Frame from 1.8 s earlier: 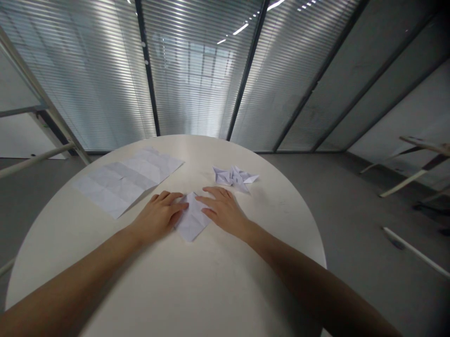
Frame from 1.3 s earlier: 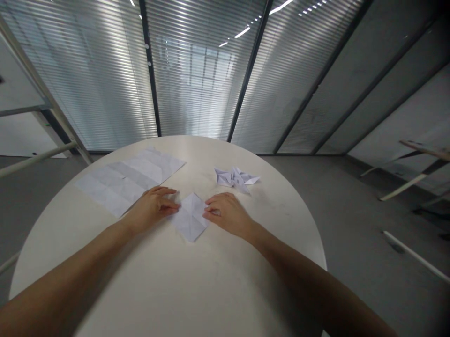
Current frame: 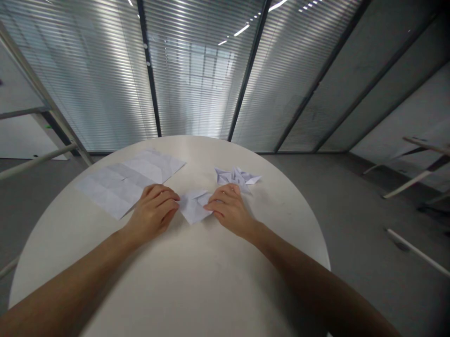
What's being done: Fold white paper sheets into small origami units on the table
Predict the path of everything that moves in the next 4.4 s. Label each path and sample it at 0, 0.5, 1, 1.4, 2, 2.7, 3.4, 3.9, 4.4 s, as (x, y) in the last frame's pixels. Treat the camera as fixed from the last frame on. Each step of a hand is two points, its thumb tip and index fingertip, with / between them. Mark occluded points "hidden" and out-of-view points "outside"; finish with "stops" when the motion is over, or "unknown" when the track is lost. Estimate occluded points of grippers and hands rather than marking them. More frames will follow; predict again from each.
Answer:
white origami paper boat: (194, 207) (195, 212) (195, 212) (195, 211) (194, 220) (194, 220) (197, 196) (198, 195) (193, 210)
left hand: (174, 207)/(178, 210) (180, 214)/(187, 214) (181, 211)/(189, 211) (179, 208)/(183, 192) (176, 218)/(176, 221) (197, 236)/(179, 222) (185, 202)/(183, 185) (189, 208)/(186, 208) (197, 222)/(189, 208)
right hand: (211, 206)/(204, 211) (206, 213)/(206, 214) (209, 208)/(204, 199) (212, 206)/(205, 189) (212, 218)/(209, 219) (204, 220)/(208, 214) (197, 212)/(203, 213) (199, 205)/(200, 206) (197, 208)/(194, 203)

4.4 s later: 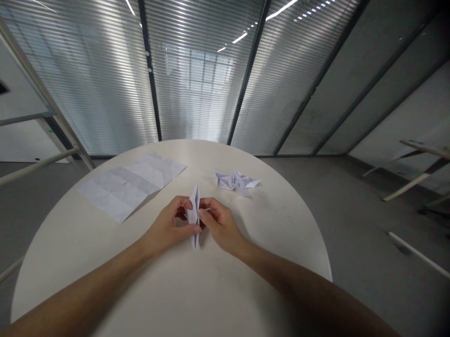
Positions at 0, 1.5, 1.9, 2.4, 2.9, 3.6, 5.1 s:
white origami paper boat: (195, 213) (192, 229) (195, 229) (196, 229) (197, 228) (197, 226) (195, 223)
left hand: (199, 225)/(191, 212) (186, 218)/(193, 211) (183, 244)/(193, 225) (185, 229)/(175, 232) (186, 221)/(194, 217) (188, 221)/(191, 202) (184, 222)/(187, 224)
right hand: (199, 212)/(196, 207) (203, 222)/(196, 215) (210, 230)/(202, 229) (202, 224)/(205, 226) (202, 223)/(201, 212) (205, 220)/(203, 215) (208, 221)/(202, 222)

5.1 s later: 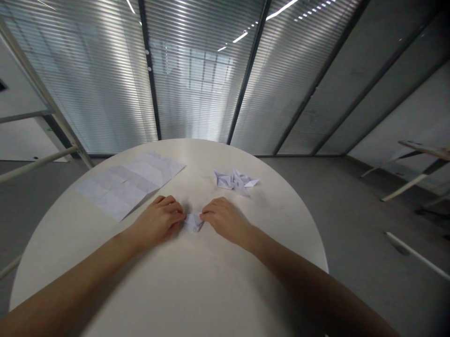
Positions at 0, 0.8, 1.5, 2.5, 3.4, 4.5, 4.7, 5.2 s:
white origami paper boat: (193, 222) (194, 220) (188, 217) (192, 211) (192, 215) (196, 220) stops
left hand: (183, 221)/(186, 222) (185, 220)/(187, 220) (187, 208)/(183, 213) (186, 208)/(190, 194) (195, 221)/(200, 204) (188, 223)/(188, 226) (190, 222)/(188, 224) (191, 214)/(185, 221)
right hand: (207, 219)/(201, 221) (204, 222)/(195, 217) (200, 208)/(205, 218) (193, 222)/(197, 213) (196, 219)/(200, 207) (203, 225)/(202, 223) (202, 222)/(208, 222) (202, 213)/(208, 217)

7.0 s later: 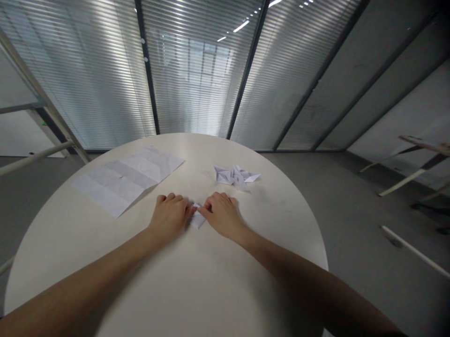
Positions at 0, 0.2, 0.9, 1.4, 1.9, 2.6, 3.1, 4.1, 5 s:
left hand: (195, 207)/(185, 215) (195, 207)/(184, 213) (197, 215)/(195, 203) (197, 212)/(190, 209) (194, 222)/(194, 224) (188, 211)/(185, 213) (185, 221)/(188, 221) (189, 214)/(190, 214) (192, 215)/(192, 210)
right hand: (199, 207)/(206, 212) (201, 208)/(206, 206) (203, 211)/(205, 210) (200, 212)/(201, 206) (200, 216)/(201, 215) (200, 210)/(199, 209) (204, 218)/(197, 217) (195, 219)/(199, 214) (200, 214)/(199, 213)

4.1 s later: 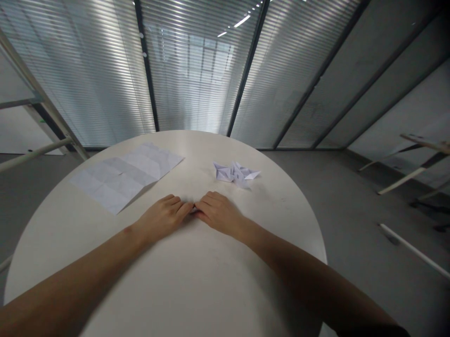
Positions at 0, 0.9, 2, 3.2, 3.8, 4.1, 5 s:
white origami paper boat: (195, 210) (192, 209) (194, 209) (196, 206) (195, 207) (196, 208) (193, 189)
left hand: (189, 211)/(190, 211) (192, 212)/(192, 207) (190, 213)/(192, 209) (189, 211)/(190, 208) (189, 207)/(193, 207) (191, 208)/(194, 208) (167, 182)/(167, 185)
right hand: (195, 216)/(199, 211) (200, 211)/(199, 210) (201, 208)/(198, 207) (201, 207)/(201, 206) (198, 207)/(200, 210) (197, 209)/(200, 212) (217, 184)/(219, 186)

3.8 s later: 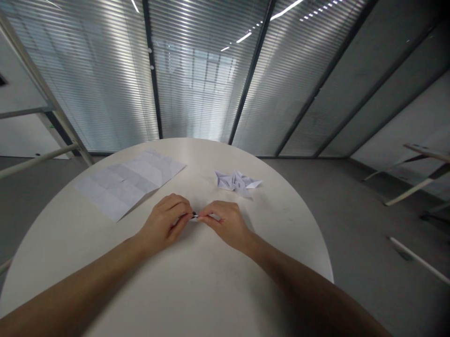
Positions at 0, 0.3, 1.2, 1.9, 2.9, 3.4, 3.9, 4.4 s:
white origami paper boat: (195, 217) (196, 218) (193, 199) (191, 210) (195, 210) (195, 204) (242, 170) (241, 178)
left hand: (189, 217)/(193, 218) (191, 218)/(194, 218) (168, 191)/(168, 194) (189, 221)/(176, 205) (187, 212)/(182, 206) (184, 209)/(181, 203) (172, 196)/(169, 194) (170, 196)/(167, 194)
right hand: (198, 217)/(200, 221) (197, 219)/(200, 223) (218, 194)/(220, 197) (212, 202)/(214, 205) (202, 209)/(206, 210) (210, 207)/(207, 207) (250, 179)/(250, 178) (245, 181)/(249, 179)

